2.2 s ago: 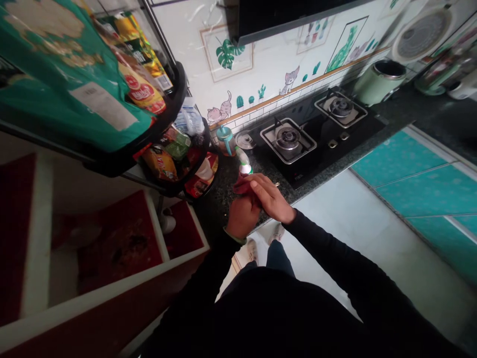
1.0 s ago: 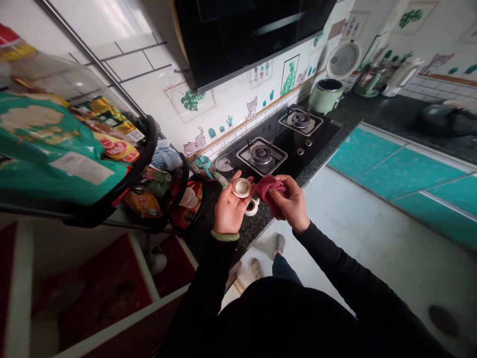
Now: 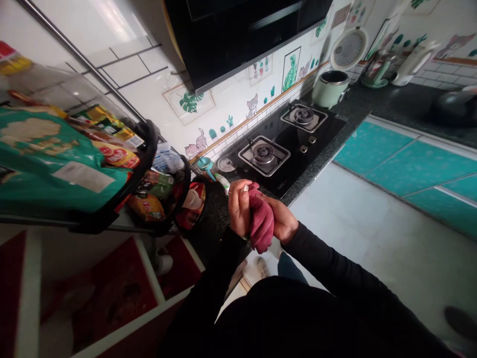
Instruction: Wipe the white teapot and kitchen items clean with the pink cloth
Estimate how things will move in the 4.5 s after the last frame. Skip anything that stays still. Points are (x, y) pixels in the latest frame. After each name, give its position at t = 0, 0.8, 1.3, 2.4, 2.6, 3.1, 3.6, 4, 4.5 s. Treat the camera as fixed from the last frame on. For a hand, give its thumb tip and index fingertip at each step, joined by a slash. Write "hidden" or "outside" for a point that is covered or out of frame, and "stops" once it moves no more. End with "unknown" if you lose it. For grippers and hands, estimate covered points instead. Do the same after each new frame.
pink cloth: (261, 219) (268, 215) (266, 222) (251, 219) (244, 215) (245, 200) (241, 204) (240, 198) (237, 198)
small white teapot lid: (247, 189) (252, 202) (237, 196) (237, 198) (239, 194) (236, 193) (235, 194) (233, 192) (229, 193)
left hand: (244, 190)/(250, 185) (245, 194)/(260, 189) (233, 182)/(248, 188) (224, 189)/(242, 186) (226, 190)/(245, 188) (226, 188)/(242, 187) (221, 188)/(239, 186) (222, 187)/(238, 185) (222, 188)/(236, 185)
right hand: (253, 197)/(250, 196) (266, 191)/(259, 196) (271, 209)/(258, 213) (251, 216)/(244, 207) (241, 219)/(236, 202) (244, 215)/(239, 198) (244, 210)/(237, 199) (241, 211)/(236, 198) (237, 213)/(233, 200)

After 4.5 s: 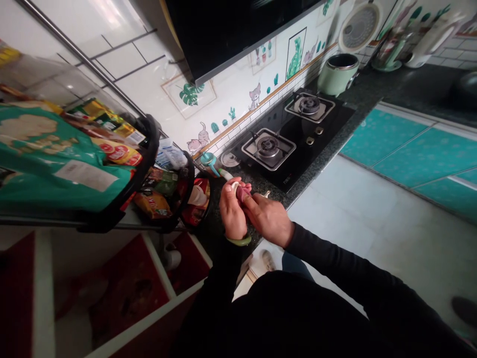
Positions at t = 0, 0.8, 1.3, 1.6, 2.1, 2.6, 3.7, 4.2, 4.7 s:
pink cloth: (244, 193) (262, 227) (247, 191) (253, 192) (265, 227) (250, 200) (263, 218) (253, 188) (246, 193)
small white teapot lid: (236, 188) (241, 184) (240, 189) (246, 188) (247, 183) (245, 189) (245, 188) hidden hidden
left hand: (228, 184)/(242, 180) (230, 182)/(247, 179) (224, 177)/(243, 177) (240, 180)/(250, 180) (238, 182)/(253, 179) (235, 183)/(250, 182) (238, 186)/(250, 182) (246, 188)/(255, 183) (239, 192)/(250, 187)
right hand: (245, 209)/(239, 195) (255, 195)/(245, 202) (249, 206)/(241, 191) (254, 204)/(244, 191) (256, 199)/(248, 197) (252, 211)/(238, 202) (253, 207)/(240, 196) (249, 192)/(250, 185) (243, 193)/(244, 190)

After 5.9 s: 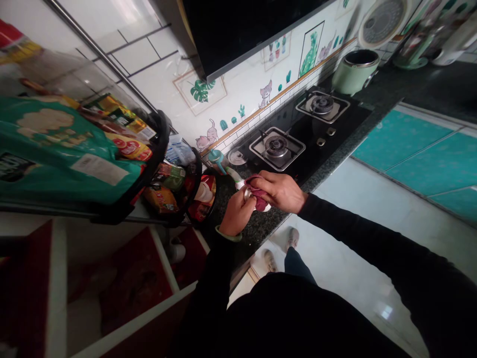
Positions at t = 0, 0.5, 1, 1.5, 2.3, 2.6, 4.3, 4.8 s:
pink cloth: (258, 194) (261, 199) (258, 189) (263, 199) (263, 199) (265, 181) (279, 188) (273, 195)
small white teapot lid: (248, 193) (250, 189) (247, 184) (251, 184) (252, 183) (253, 180) (265, 192) (266, 202)
left hand: (254, 196)/(258, 194) (251, 192)/(254, 186) (248, 186)/(252, 182) (250, 186)/(253, 180) (252, 182)/(254, 181) (253, 182)/(256, 182) (270, 190)/(269, 187) (277, 196)/(267, 201)
right hand: (253, 194)/(249, 188) (254, 188)/(256, 190) (251, 182)/(249, 178) (255, 187)/(258, 192) (257, 182)/(263, 191) (257, 183)/(257, 181) (273, 170)/(268, 166) (266, 195)/(257, 186)

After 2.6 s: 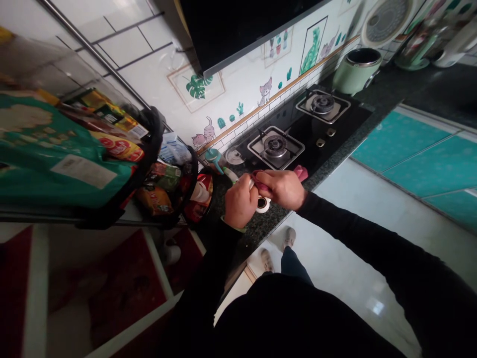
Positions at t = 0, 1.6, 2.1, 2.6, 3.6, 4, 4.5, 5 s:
pink cloth: (264, 186) (278, 193) (272, 201) (280, 196) (274, 194) (266, 193) (280, 191) (279, 196)
small white teapot lid: (251, 184) (263, 197) (264, 207) (273, 193) (289, 174) (278, 184) (279, 187) (280, 190)
left hand: (252, 187)/(254, 186) (269, 196)/(268, 192) (276, 202)/(265, 206) (268, 182)/(275, 195) (264, 198)/(258, 206) (241, 184)/(252, 186) (274, 199)/(278, 189) (275, 204)/(273, 199)
right hand: (255, 188)/(255, 185) (272, 175)/(267, 170) (265, 201)/(256, 191) (278, 176)/(274, 173) (293, 158)/(286, 164) (283, 173)/(281, 172) (291, 174)/(281, 174) (292, 173)/(282, 175)

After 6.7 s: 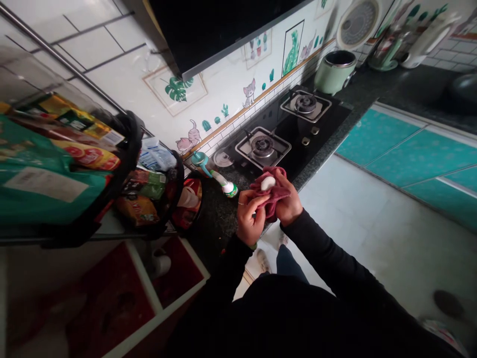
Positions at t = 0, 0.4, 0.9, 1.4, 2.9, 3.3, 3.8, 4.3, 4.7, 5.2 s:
pink cloth: (269, 195) (267, 202) (268, 194) (256, 189) (258, 190) (263, 204) (265, 191) (269, 190) (264, 185) (269, 188)
small white teapot lid: (268, 183) (268, 189) (261, 198) hidden hidden (251, 192) (252, 190) (255, 193) stops
left hand: (261, 203)/(270, 196) (257, 209)/(260, 209) (266, 204)/(259, 198) (265, 203)/(259, 207) (263, 200)/(258, 208) (250, 194)/(250, 198) (254, 195)/(252, 201) (259, 196)/(258, 198) (254, 192)/(253, 197) (254, 188)/(255, 191)
right hand: (274, 166)/(268, 170) (274, 169)/(267, 171) (268, 175)/(260, 171) (259, 198)/(254, 189) (262, 196)/(250, 183) (259, 210)/(256, 203) (258, 201)/(257, 189) (261, 189)/(256, 179) (261, 186)/(252, 177) (267, 185)/(256, 175)

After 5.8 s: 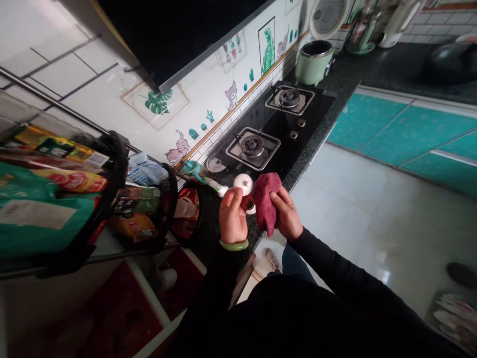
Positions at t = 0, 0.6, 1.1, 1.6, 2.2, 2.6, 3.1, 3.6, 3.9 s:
pink cloth: (266, 200) (267, 199) (268, 190) (273, 190) (271, 175) (268, 176) (298, 221) (279, 199) (276, 199)
small white teapot lid: (243, 184) (253, 187) (255, 188) (249, 188) (254, 199) (269, 201) (262, 198) stops
left hand: (242, 188)/(242, 189) (257, 195)/(257, 193) (253, 192)/(253, 192) (245, 191)/(245, 192) (253, 194)/(255, 200) (263, 199)/(267, 202) (258, 192)/(262, 193) (279, 202)/(276, 203) (261, 196)/(262, 196)
right hand: (267, 194)/(263, 186) (262, 192)/(259, 183) (266, 190)/(261, 184) (276, 174)/(273, 168) (271, 157)/(267, 149) (276, 180)/(274, 158) (303, 203)/(291, 200) (276, 197)/(273, 195) (273, 197)/(272, 188)

